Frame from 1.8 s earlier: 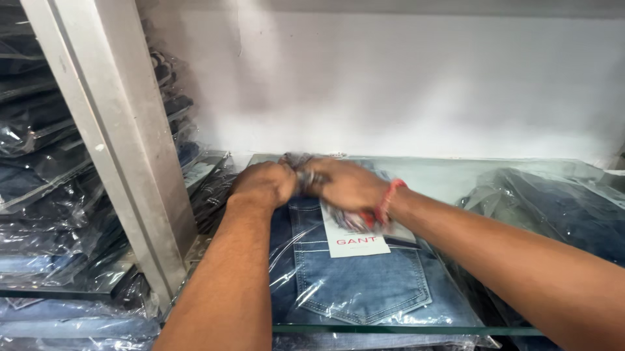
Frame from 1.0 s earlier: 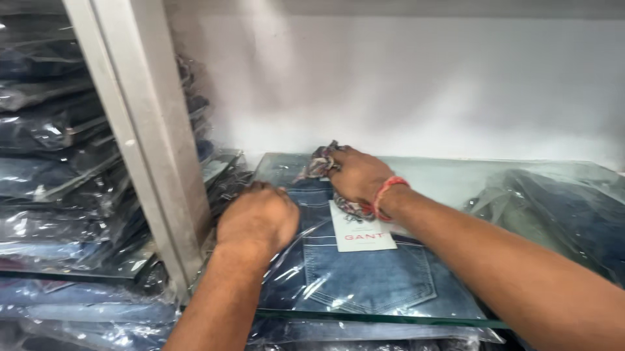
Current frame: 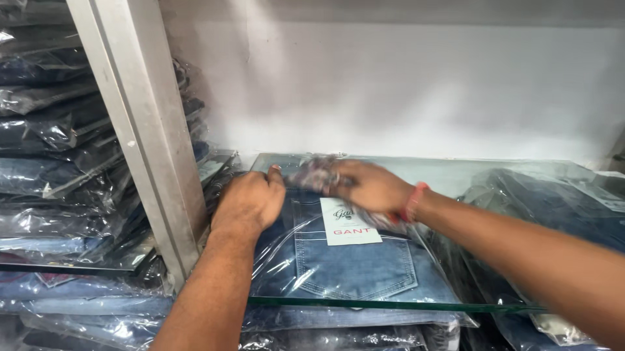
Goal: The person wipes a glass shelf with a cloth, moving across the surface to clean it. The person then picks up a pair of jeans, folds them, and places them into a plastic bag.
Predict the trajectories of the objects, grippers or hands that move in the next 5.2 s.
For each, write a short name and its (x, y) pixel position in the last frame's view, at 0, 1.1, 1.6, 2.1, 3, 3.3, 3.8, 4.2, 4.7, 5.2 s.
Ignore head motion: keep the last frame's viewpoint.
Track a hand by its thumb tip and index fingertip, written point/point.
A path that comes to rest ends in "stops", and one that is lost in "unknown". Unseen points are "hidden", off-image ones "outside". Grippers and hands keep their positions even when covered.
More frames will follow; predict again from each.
multicolored patterned cloth: (317, 175) (436, 161) (454, 160) (464, 162) (429, 183) (459, 174) (451, 173) (480, 174) (498, 172) (473, 179)
left hand: (272, 168)/(266, 193) (357, 198)/(340, 183) (354, 191)/(342, 192) (352, 189)/(342, 193) (351, 187)/(341, 193) (356, 190)/(340, 181) (442, 199)/(411, 175) (445, 197)/(423, 181) (445, 195)/(426, 194) (451, 195)/(429, 190)
right hand: (323, 191)/(321, 173) (416, 172)/(420, 166) (430, 173)/(438, 169) (440, 170)/(452, 164) (442, 197)/(428, 184) (466, 184)/(462, 169) (456, 181)/(455, 167) (498, 189)/(481, 176) (488, 189)/(478, 173) (487, 212)/(474, 189)

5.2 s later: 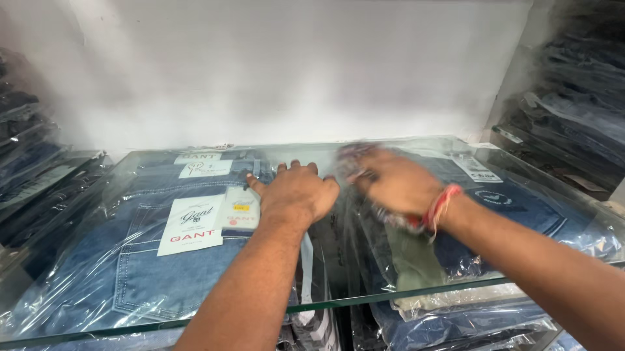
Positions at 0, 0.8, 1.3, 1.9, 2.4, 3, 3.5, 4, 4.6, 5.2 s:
multicolored patterned cloth: (353, 162) (395, 149) (382, 158) (447, 149) (459, 158) (457, 154) (458, 166) (439, 165) (420, 155) (421, 147)
left hand: (322, 182)/(311, 177) (330, 188)/(319, 172) (372, 177)/(356, 163) (377, 176)/(365, 163) (419, 185)/(386, 165) (438, 191)/(394, 167) (436, 190)/(399, 168) (410, 181)/(394, 165) (392, 155)/(372, 165) (397, 140)/(378, 169)
right hand: (365, 194)/(358, 172) (388, 157)/(389, 150) (398, 175)/(395, 159) (443, 159)/(447, 148) (453, 175)/(462, 158) (455, 167)/(466, 151) (473, 180)/(467, 159) (452, 184)/(448, 167) (433, 172)/(423, 159) (419, 158)/(417, 147)

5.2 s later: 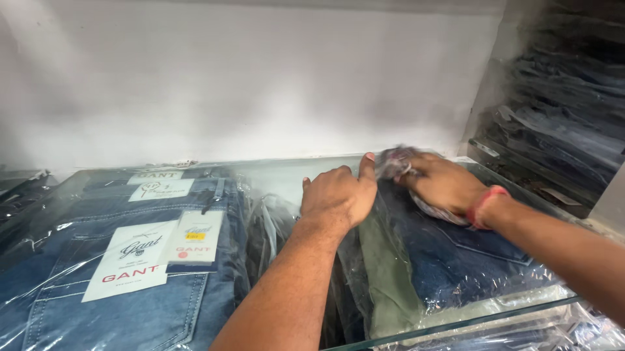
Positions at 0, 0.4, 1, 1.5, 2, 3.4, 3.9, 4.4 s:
multicolored patterned cloth: (396, 163) (373, 191) (310, 204) (332, 201) (421, 193) (160, 222) (255, 212) (269, 191)
left hand: (370, 157)/(353, 186) (366, 191)/(345, 184) (294, 244)/(284, 236) (233, 259)/(219, 247) (233, 256)/(221, 239) (101, 274)/(115, 266) (36, 267)/(58, 266) (17, 262)/(33, 280)
right hand: (395, 175)/(394, 162) (381, 216)/(367, 198) (319, 247)/(311, 221) (349, 263)/(329, 233) (394, 234)/(402, 204) (145, 279)/(148, 243) (233, 259)/(232, 232) (239, 232)/(242, 205)

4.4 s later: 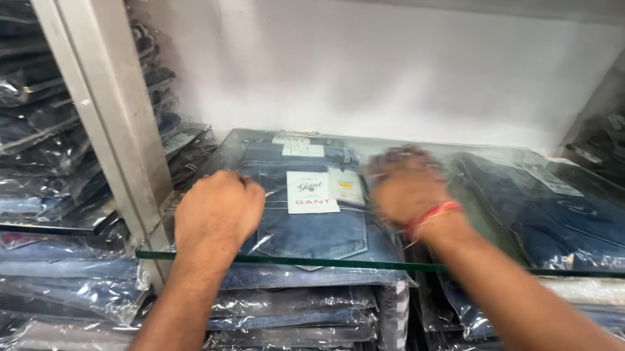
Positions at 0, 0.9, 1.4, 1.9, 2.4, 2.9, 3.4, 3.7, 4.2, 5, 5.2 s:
multicolored patterned cloth: (398, 161) (345, 153) (389, 162) (405, 171) (332, 184) (350, 178) (384, 178) (518, 185) (400, 181) (602, 190) (434, 185)
left hand: (242, 181)/(236, 198) (227, 161)/(231, 173) (237, 168)/(237, 171) (241, 169)/(238, 175) (322, 192)/(270, 180) (336, 196)/(309, 177) (338, 197)/(309, 177) (343, 200)/(308, 178) (392, 200)/(349, 178) (407, 204)/(365, 184) (412, 207)/(368, 182)
right hand: (372, 190)/(369, 170) (341, 170)/(328, 153) (377, 177)/(368, 165) (411, 188)/(406, 180) (349, 223)/(335, 199) (372, 221)/(360, 196) (387, 211)/(378, 185) (501, 216)/(487, 201) (415, 218)/(398, 190) (566, 196)/(571, 182) (447, 225)/(433, 199)

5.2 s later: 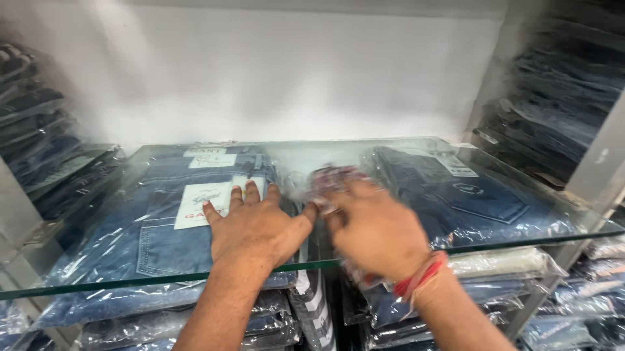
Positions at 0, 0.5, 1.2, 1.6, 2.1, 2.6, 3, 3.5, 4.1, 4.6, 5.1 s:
multicolored patterned cloth: (332, 183) (375, 178) (352, 182) (410, 161) (405, 159) (469, 145) (363, 148) (326, 160) (314, 151) (255, 160) (244, 158)
left hand: (304, 208)/(270, 187) (313, 203)/(276, 183) (352, 198)/(327, 184) (350, 198)/(326, 184) (344, 198)/(325, 181) (327, 190)/(314, 172) (311, 178)/(303, 173) (306, 174)/(294, 167) (301, 172)/(290, 168) (252, 176)/(241, 166) (242, 176)/(238, 176)
right hand: (343, 221)/(335, 196) (384, 215)/(372, 183) (385, 210)/(374, 192) (405, 191)/(396, 171) (401, 188)/(387, 173) (443, 157)/(451, 147) (371, 169)/(353, 157) (353, 177)/(339, 167) (330, 169)/(318, 157) (279, 185)/(271, 171) (271, 195)/(260, 172)

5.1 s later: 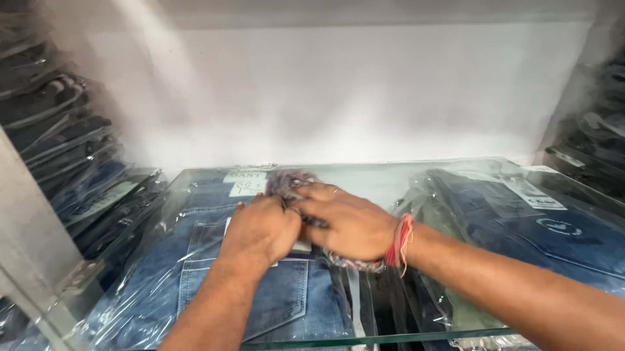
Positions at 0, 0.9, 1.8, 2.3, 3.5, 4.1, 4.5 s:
multicolored patterned cloth: (287, 185) (319, 173) (294, 169) (246, 198) (225, 163) (243, 187) (246, 178)
left hand: (286, 206)/(280, 203) (283, 202)/(278, 205) (242, 217)/(234, 200) (214, 181)/(204, 190) (221, 170)/(173, 178) (200, 156)/(171, 163) (152, 223)/(149, 238)
right hand: (317, 227)/(303, 200) (331, 201)/(324, 191) (301, 187)/(300, 171) (250, 208)/(237, 193) (229, 185)/(229, 175) (242, 216)/(245, 206) (241, 189)/(235, 170)

